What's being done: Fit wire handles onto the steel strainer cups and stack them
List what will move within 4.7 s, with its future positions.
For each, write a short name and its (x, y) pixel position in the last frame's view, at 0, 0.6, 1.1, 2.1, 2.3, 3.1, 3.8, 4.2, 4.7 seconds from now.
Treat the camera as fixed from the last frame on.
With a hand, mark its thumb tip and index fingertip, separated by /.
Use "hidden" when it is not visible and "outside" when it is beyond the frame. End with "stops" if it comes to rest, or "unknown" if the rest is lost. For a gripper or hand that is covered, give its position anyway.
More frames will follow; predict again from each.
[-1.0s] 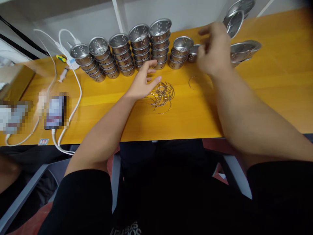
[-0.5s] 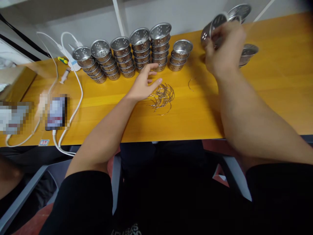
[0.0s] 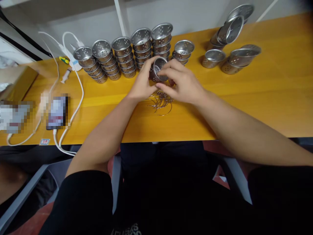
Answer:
perforated steel strainer cup: (158, 69) (157, 72) (159, 73) (154, 64) (154, 65) (161, 69) (186, 41) (186, 41) (187, 44)
left hand: (163, 83)/(160, 56) (160, 82)/(162, 60) (158, 83)/(165, 62) (159, 75)/(151, 48) (159, 76)/(153, 51) (163, 84)/(157, 58) (159, 80)/(159, 66) (161, 81)/(161, 67) (163, 83)/(163, 70)
right hand: (153, 89)/(149, 77) (154, 82)/(156, 81) (161, 76)/(167, 76) (182, 76)/(176, 75) (194, 74)/(189, 75) (163, 85)/(161, 75) (184, 50)/(182, 51) (178, 60)/(176, 47) (179, 63)/(180, 60)

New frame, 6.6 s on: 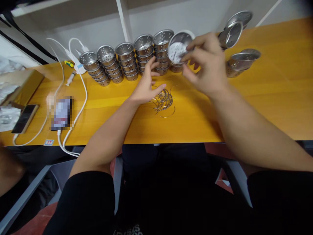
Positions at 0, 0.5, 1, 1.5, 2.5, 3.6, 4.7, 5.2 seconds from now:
perforated steel strainer cup: (180, 49) (159, 78) (158, 77) (157, 77) (163, 76) (187, 38) stops
perforated steel strainer cup: (231, 35) (231, 35) (231, 35) (231, 35) (231, 35) (231, 35) hidden (237, 15)
left hand: (162, 84)/(158, 58) (164, 88)/(161, 67) (159, 87)/(160, 68) (158, 86)/(159, 66) (164, 82)/(163, 66) (160, 83)/(162, 72) stops
right hand: (180, 67)/(177, 67) (160, 95)/(152, 85) (161, 87)/(158, 81) (162, 86)/(165, 84) (162, 90)/(160, 86) (185, 55)/(189, 50) unknown

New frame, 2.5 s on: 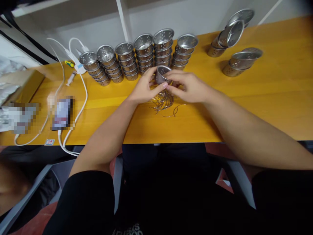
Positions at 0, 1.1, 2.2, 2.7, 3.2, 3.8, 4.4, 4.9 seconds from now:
perforated steel strainer cup: (163, 75) (187, 37) stops
perforated steel strainer cup: (231, 34) (231, 34) hidden (239, 14) (173, 63) (160, 78) stops
left hand: (164, 81)/(163, 65) (160, 82)/(162, 72) (158, 86)/(161, 74) (159, 85)/(161, 73) (164, 89)/(160, 62) (161, 87)/(162, 67) (163, 87)/(162, 66) (164, 88)/(163, 69)
right hand: (162, 90)/(160, 85) (185, 54)/(189, 50) unknown

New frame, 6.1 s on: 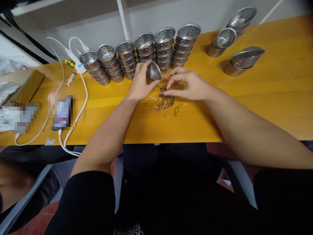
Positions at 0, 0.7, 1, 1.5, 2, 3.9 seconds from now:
perforated steel strainer cup: (153, 72) (165, 74) (198, 46) (200, 61) stops
perforated steel strainer cup: (225, 39) (225, 39) (225, 39) (225, 39) (227, 37) (163, 67)
left hand: (158, 82)/(153, 62) (166, 88)/(162, 67) (164, 85)/(161, 69) (161, 86)/(162, 76) (160, 86)/(163, 77) unknown
right hand: (163, 95)/(166, 91) (163, 91)/(162, 88) (190, 60)/(194, 63) (192, 68)/(191, 68) (204, 58)/(209, 49) (157, 96)/(152, 85)

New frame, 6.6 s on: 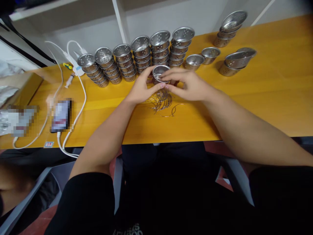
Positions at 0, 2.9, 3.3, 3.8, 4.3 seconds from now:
perforated steel strainer cup: (161, 74) (195, 56) stops
perforated steel strainer cup: (210, 55) (217, 26) (157, 76) (156, 79) (157, 80)
left hand: (161, 87)/(159, 68) (158, 85)/(160, 76) (163, 87)/(160, 65) (160, 88)/(160, 68) (160, 88)/(161, 70)
right hand: (164, 87)/(160, 80) (176, 65)/(176, 56) (152, 89)/(152, 84) (157, 86)/(160, 85) (159, 83)/(166, 83)

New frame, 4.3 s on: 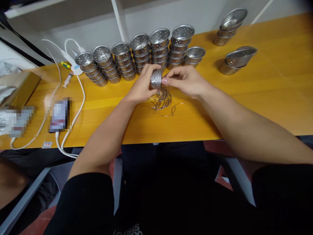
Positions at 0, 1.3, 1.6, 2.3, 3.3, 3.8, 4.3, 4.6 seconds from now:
perforated steel strainer cup: (156, 79) (179, 49) (187, 49) (197, 48) (199, 46) stops
perforated steel strainer cup: (238, 58) (238, 58) (238, 58) (238, 58) hidden hidden (225, 17) (159, 71)
perforated steel strainer cup: (228, 67) (228, 67) (228, 67) (228, 67) (228, 67) (225, 66) (221, 64) (221, 64)
left hand: (160, 88)/(160, 69) (162, 83)/(160, 68) (158, 86)/(160, 75) (158, 86)/(160, 78) (158, 87)/(160, 79) (159, 87)/(160, 79) (158, 87)/(160, 78) (164, 88)/(158, 59)
right hand: (158, 82)/(165, 82) (176, 64)/(178, 66) unknown

